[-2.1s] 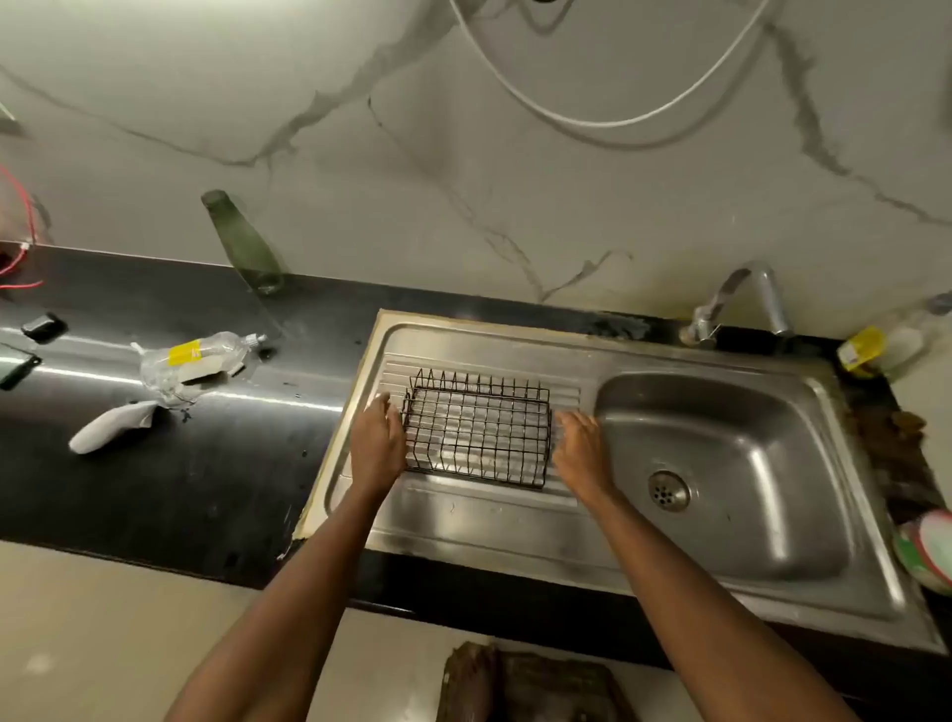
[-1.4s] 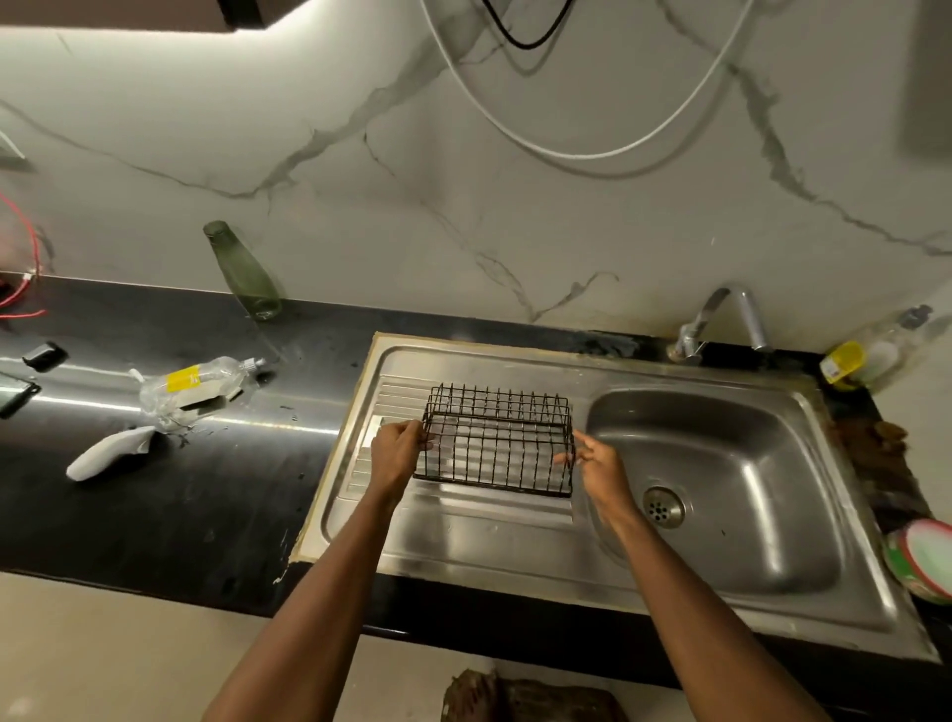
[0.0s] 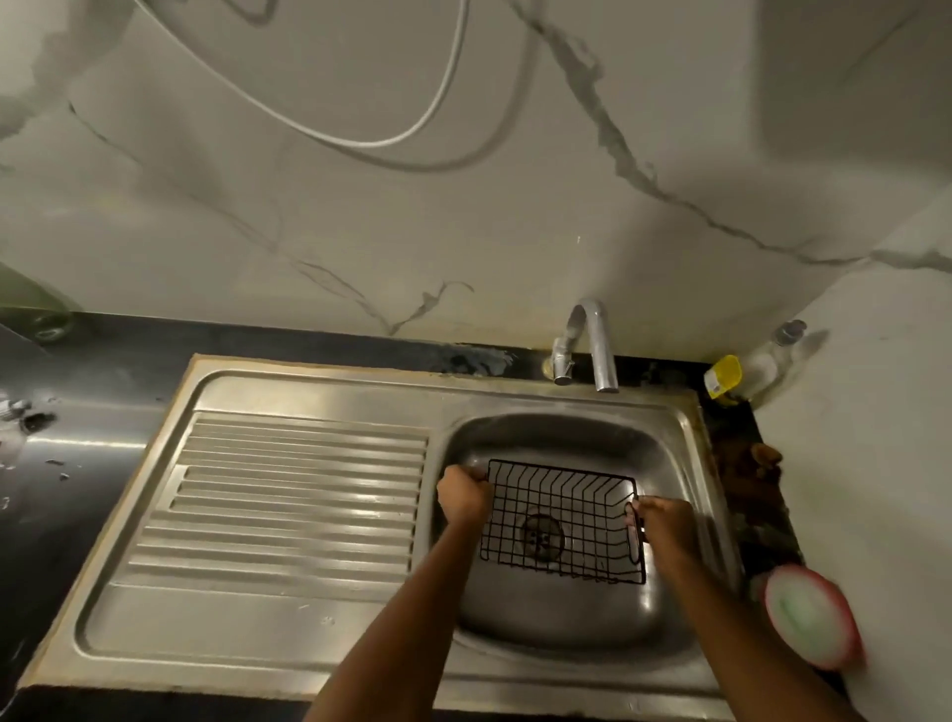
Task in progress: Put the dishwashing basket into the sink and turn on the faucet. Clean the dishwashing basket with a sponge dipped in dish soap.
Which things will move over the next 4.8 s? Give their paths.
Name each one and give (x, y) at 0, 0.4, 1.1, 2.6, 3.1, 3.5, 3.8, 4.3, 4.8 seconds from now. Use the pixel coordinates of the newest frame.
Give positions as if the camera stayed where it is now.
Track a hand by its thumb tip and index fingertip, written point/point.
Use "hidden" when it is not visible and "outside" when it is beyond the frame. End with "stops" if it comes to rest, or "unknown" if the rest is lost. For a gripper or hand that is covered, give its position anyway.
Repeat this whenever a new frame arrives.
left hand: (482, 487)/(480, 485) (473, 488)/(474, 488) (527, 436)/(526, 435) (544, 396)/(541, 404) (636, 530)/(646, 539) (738, 610)/(744, 600) (745, 621)/(746, 601) (740, 620)/(726, 601) (702, 608)/(696, 587)
right hand: (636, 511)/(630, 509) (625, 514)/(623, 500) (629, 538)/(618, 529) (615, 500)/(607, 501) (767, 576)/(761, 561) (777, 611)/(818, 597) (773, 604)/(811, 593) (818, 598)/(823, 601) (819, 622)/(830, 605)

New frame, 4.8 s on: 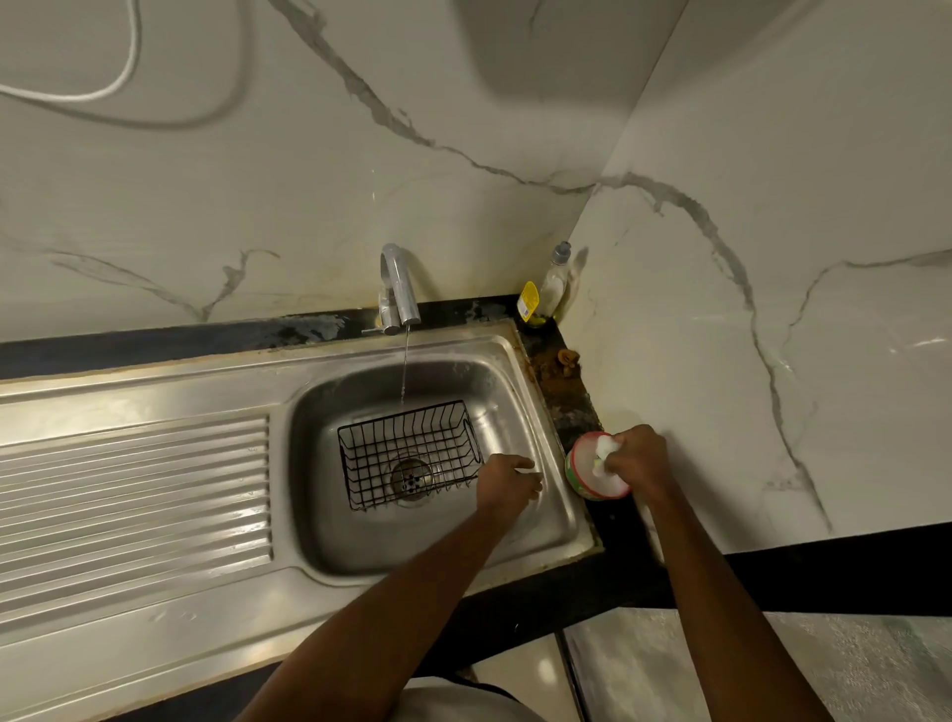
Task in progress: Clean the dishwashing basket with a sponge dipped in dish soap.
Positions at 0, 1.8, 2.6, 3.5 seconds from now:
black wire dish basket: (409, 454) (413, 450) (414, 451) (378, 423)
green dish sponge: (605, 451) (558, 412) (517, 411) (467, 432)
left hand: (531, 484)/(527, 471) (378, 438)/(380, 431) (353, 426)/(372, 398) (348, 400)/(405, 411)
right hand: (606, 464)/(614, 451) (549, 418)/(547, 399) (516, 409)/(511, 400) (468, 438)/(463, 422)

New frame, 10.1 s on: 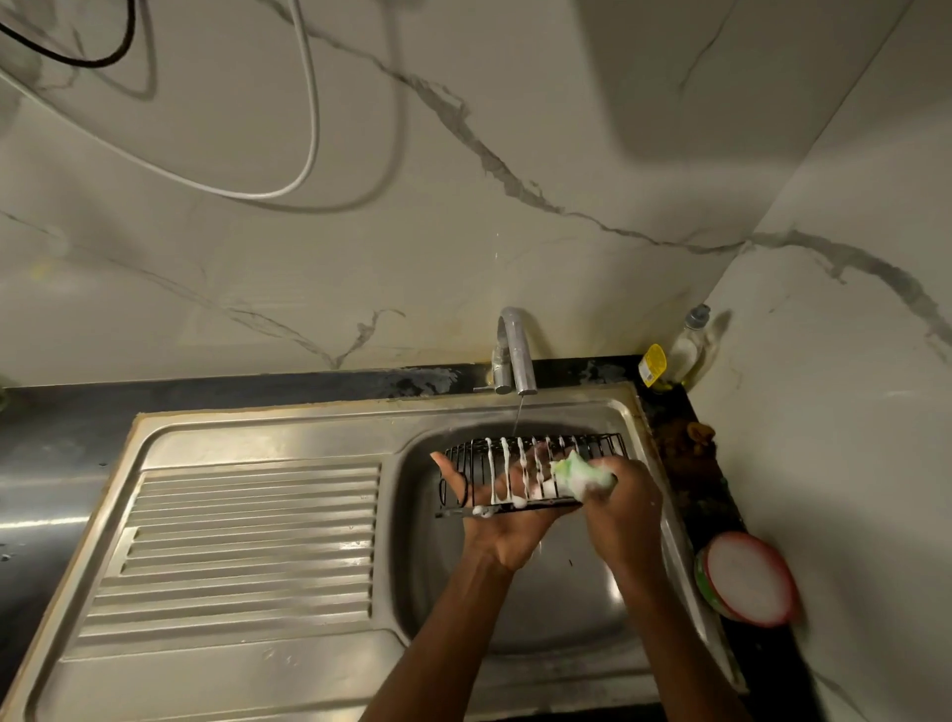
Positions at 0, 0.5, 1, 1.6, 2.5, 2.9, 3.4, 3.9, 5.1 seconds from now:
black wire dish basket: (533, 473) (524, 477) (560, 486) (555, 472) (532, 464) (537, 481) (537, 505) (524, 488) (536, 497)
green dish sponge: (580, 476) (563, 464) (564, 465) (558, 462) (623, 456) (599, 442) (624, 451) (598, 462) (534, 468)
left hand: (461, 440)/(551, 441) (464, 450)/(536, 447) (475, 469)/(464, 490) (531, 487)/(470, 498) (502, 489)/(454, 503) (497, 513)/(453, 503) (499, 530)/(452, 517) (489, 511)/(446, 508) (497, 525)/(455, 508)
right hand: (591, 487)/(593, 463) (560, 453)/(559, 453) (567, 455)/(565, 456) (568, 463)/(560, 452) (636, 482)/(634, 443) (611, 466)/(611, 426) (633, 471)/(636, 440) (599, 484)/(593, 457) (528, 491)/(525, 462)

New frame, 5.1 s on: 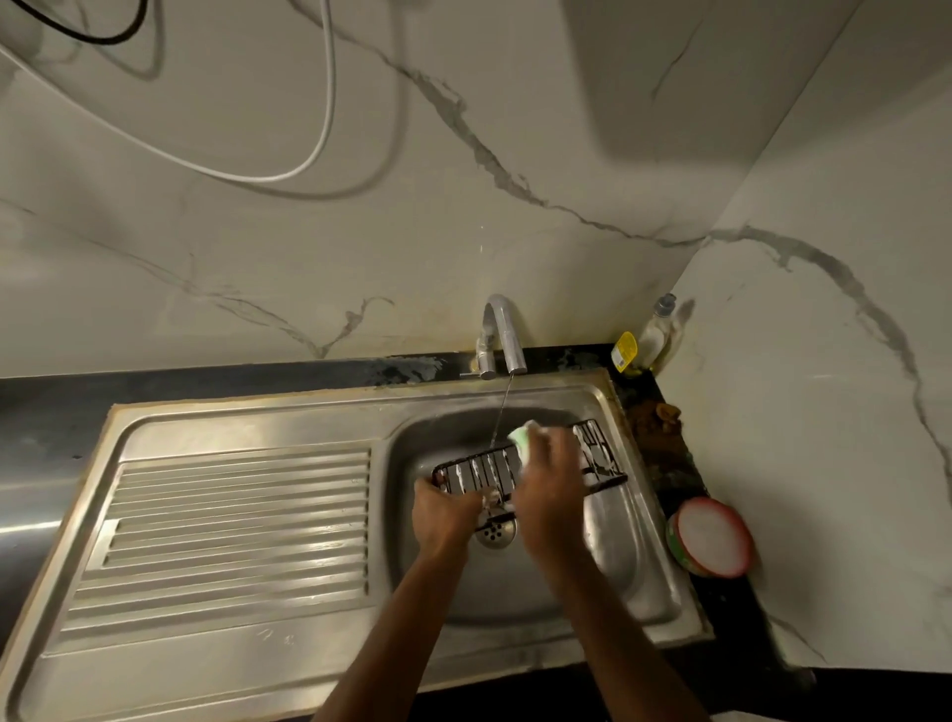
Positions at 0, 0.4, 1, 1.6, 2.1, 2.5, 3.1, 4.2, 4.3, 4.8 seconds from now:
black wire dish basket: (527, 470) (507, 478) (503, 461) (508, 461) (491, 461) (517, 467) (527, 482) (522, 471) (520, 469) (535, 468)
green dish sponge: (527, 441) (582, 434) (497, 488) (525, 463) (589, 421) (570, 420) (545, 442) (566, 436) (571, 432) (522, 467)
left hand: (492, 497)/(450, 485) (478, 488)/(428, 483) (472, 483)/(442, 487) (478, 486)/(436, 483) (443, 489)/(439, 488) (460, 468)/(452, 486) (519, 453)/(500, 474) (519, 486)/(515, 487) (519, 483)/(517, 488) (514, 493)/(508, 495)
right hand: (522, 461)/(518, 435) (587, 462)/(590, 428) (513, 500)/(506, 475) (557, 468)/(550, 435) (593, 438)/(585, 415) (577, 437)/(572, 409) (560, 449)/(548, 424) (586, 455)/(581, 421) (586, 453)/(586, 420) (553, 493)/(528, 460)

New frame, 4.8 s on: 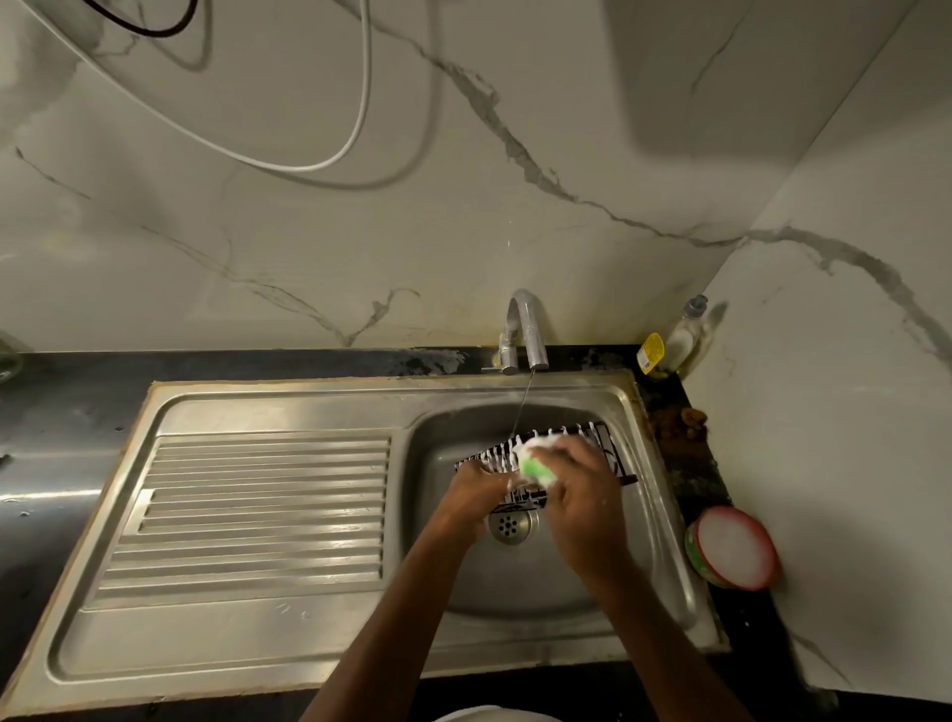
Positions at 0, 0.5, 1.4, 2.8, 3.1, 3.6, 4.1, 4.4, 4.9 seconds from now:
black wire dish basket: (552, 464) (545, 464) (526, 453) (523, 456) (513, 455) (515, 452) (509, 453) (512, 455) (564, 477)
green dish sponge: (538, 462) (587, 483) (563, 459) (539, 450) (571, 479) (581, 425) (596, 441) (586, 435) (581, 440)
left hand: (529, 488)/(523, 490) (520, 471)/(520, 483) (487, 457)/(504, 465) (486, 456)/(488, 447) (469, 463)/(476, 471) (462, 455)/(474, 463) (450, 454)/(473, 464) (447, 445)/(462, 452) (521, 454)/(522, 467)
right hand: (569, 489)/(545, 455) (598, 503)/(594, 470) (572, 492)/(557, 461) (567, 475)/(546, 449) (600, 505)/(577, 477) (601, 451)/(584, 418) (604, 455)/(604, 426) (592, 442)/(585, 423) (587, 446)/(583, 424)

